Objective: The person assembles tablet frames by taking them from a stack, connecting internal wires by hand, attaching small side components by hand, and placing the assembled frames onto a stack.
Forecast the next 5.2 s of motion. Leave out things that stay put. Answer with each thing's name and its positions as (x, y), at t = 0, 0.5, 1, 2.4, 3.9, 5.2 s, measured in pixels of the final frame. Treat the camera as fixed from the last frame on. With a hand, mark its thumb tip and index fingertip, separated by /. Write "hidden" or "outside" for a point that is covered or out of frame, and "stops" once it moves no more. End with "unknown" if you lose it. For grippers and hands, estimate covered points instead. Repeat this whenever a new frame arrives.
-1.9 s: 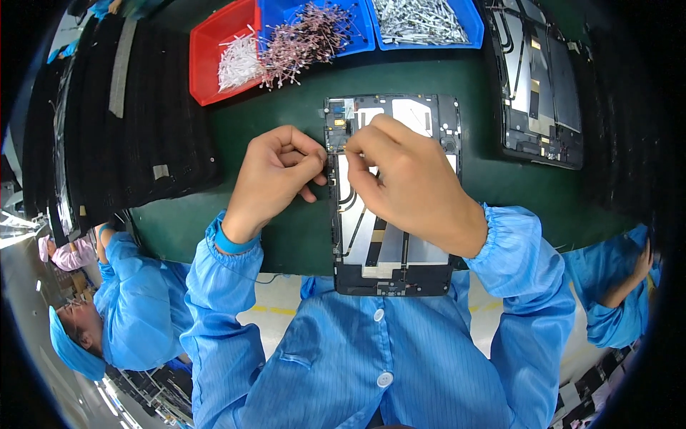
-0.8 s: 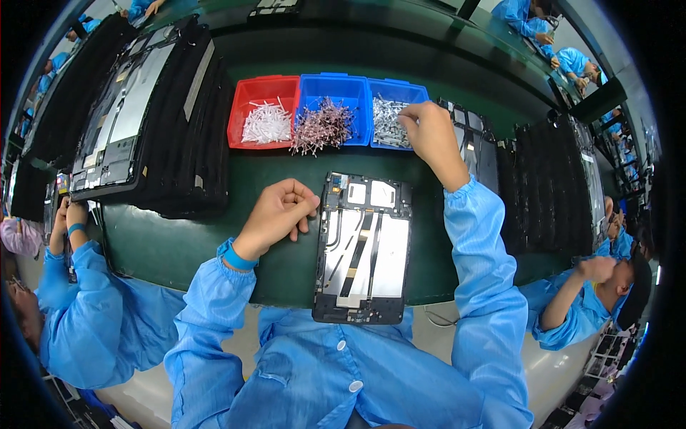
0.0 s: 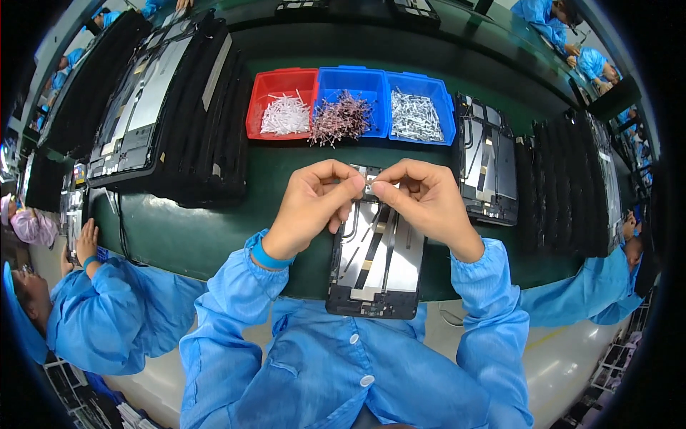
tablet frame on black foam pad: (376, 245) (376, 245) (389, 259) (406, 193) (439, 218) (505, 166)
small silver side strip: (369, 187) (415, 178) (419, 210) (427, 248) (447, 255) hidden
left hand: (359, 180)/(359, 181) (282, 136)/(275, 131) (385, 244)/(387, 240) (385, 227)/(378, 188) (396, 244)/(393, 220) (474, 189)/(451, 167)
right hand: (377, 188)/(375, 186) (422, 173)/(419, 170) (423, 210)/(421, 213) (431, 244)/(437, 248) (438, 281)/(455, 229) (627, 255)/(618, 254)

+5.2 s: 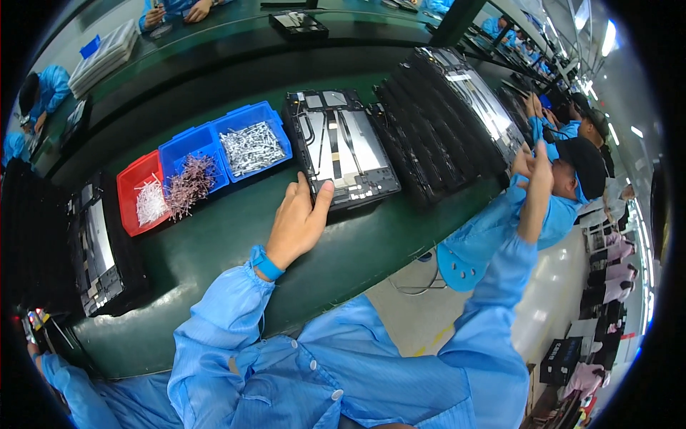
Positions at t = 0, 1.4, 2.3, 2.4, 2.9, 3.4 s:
tablet frame on black foam pad: (341, 148) (317, 155) stops
tablet frame on black foam pad: (474, 102) (284, 275) (222, 274) (161, 270) (84, 244) (84, 250)
tablet frame on black foam pad: hidden hidden hidden (261, 339) (261, 339) (266, 285)
thin pink wire: hidden (181, 150) (215, 315) (156, 298) (226, 312) (286, 317)
left hand: (327, 184)/(305, 174) (175, 159)/(169, 159) (214, 322)/(208, 315) (152, 306)/(150, 299) (60, 251)/(58, 246) (279, 322)/(277, 319)
right hand: (535, 145)/(527, 149) (348, 295)/(342, 281) (270, 278)/(258, 236) (202, 268)/(189, 223) (114, 210)/(124, 189) (303, 273)/(308, 242)

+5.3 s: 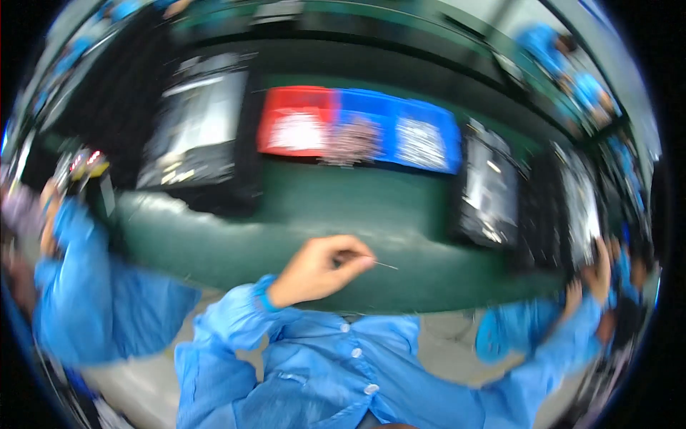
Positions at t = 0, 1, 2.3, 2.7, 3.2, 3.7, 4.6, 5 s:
tablet frame: (579, 206) (379, 261) stops
thin pink wire: (384, 265) (367, 284) (367, 280) (352, 251) (343, 247) (337, 224) stops
left hand: (366, 262)/(365, 258) (360, 290)/(361, 283) (357, 283)/(357, 277) (346, 257)/(346, 246) (325, 252)/(337, 238) (325, 224)/(325, 223) stops
right hand: (583, 259)/(592, 232) (421, 304)/(420, 287) (402, 275)/(417, 248) (362, 262)/(359, 236) (357, 253)/(355, 248) (353, 232)/(353, 226) stops

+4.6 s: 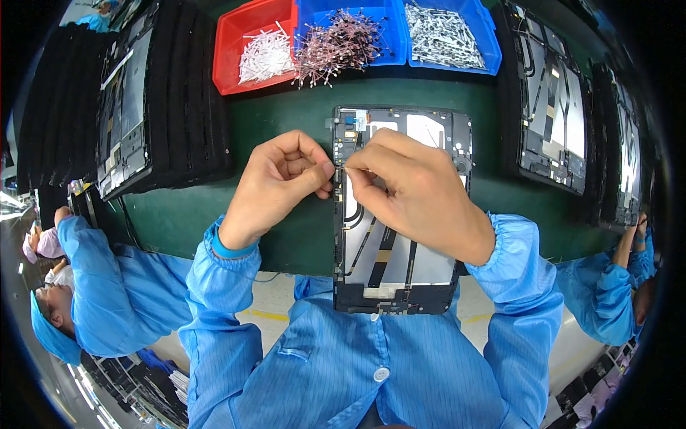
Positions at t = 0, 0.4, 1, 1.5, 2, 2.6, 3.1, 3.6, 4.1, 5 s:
tablet frame: (399, 212) (399, 212) (399, 212) (399, 212) (399, 212) (399, 212) (399, 212) (399, 212) (399, 212) (379, 207)
small silver side strip: hidden hidden hidden hidden hidden (362, 158) (381, 145) (373, 181) (393, 171) (456, 162)
left hand: (328, 170)/(325, 165) (326, 171)/(323, 165) (330, 169)/(325, 164) (349, 160)/(340, 156) (329, 157)/(324, 158) (348, 162)/(352, 143) (359, 167)/(350, 152) (376, 195)/(376, 176) (364, 163)/(366, 168) (329, 192)/(320, 175)
right hand: (361, 177)/(359, 170) (358, 177)/(365, 171) (364, 174)/(370, 168) (395, 108)/(403, 105) (456, 34)/(457, 32) (382, 158)/(369, 145) (393, 154)/(388, 131) (394, 164)/(387, 163) (403, 191)/(398, 185) (463, 160)/(460, 158)

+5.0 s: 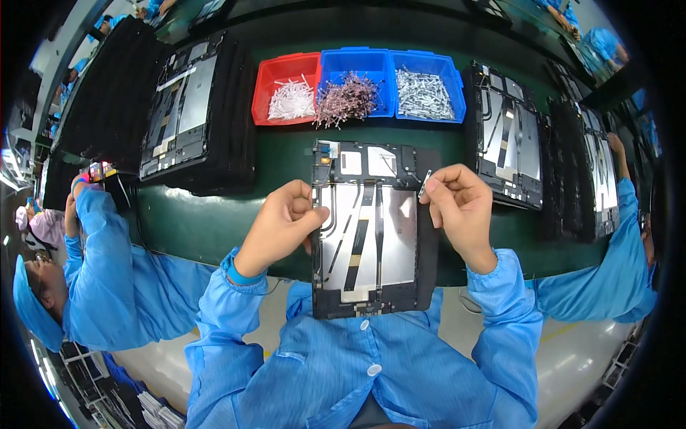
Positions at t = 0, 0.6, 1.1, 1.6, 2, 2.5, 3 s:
tablet frame: (367, 228) (389, 135) (400, 124) (408, 130) (414, 129) (429, 148) (406, 215)
small silver side strip: (424, 184) (457, 206) (442, 206) (447, 214) (449, 211) (459, 207) hidden
left hand: (329, 207)/(322, 197) (377, 192)/(372, 130) (379, 180)/(389, 132) (388, 189)/(388, 130) (392, 190)/(389, 126) (389, 196)/(394, 130) (380, 233)/(379, 209)
right hand: (430, 182)/(428, 183) (468, 207)/(466, 199) (454, 203)/(450, 197) (458, 208)/(464, 209) (461, 195)/(457, 186) (454, 240)/(468, 183) (462, 230)/(465, 188)

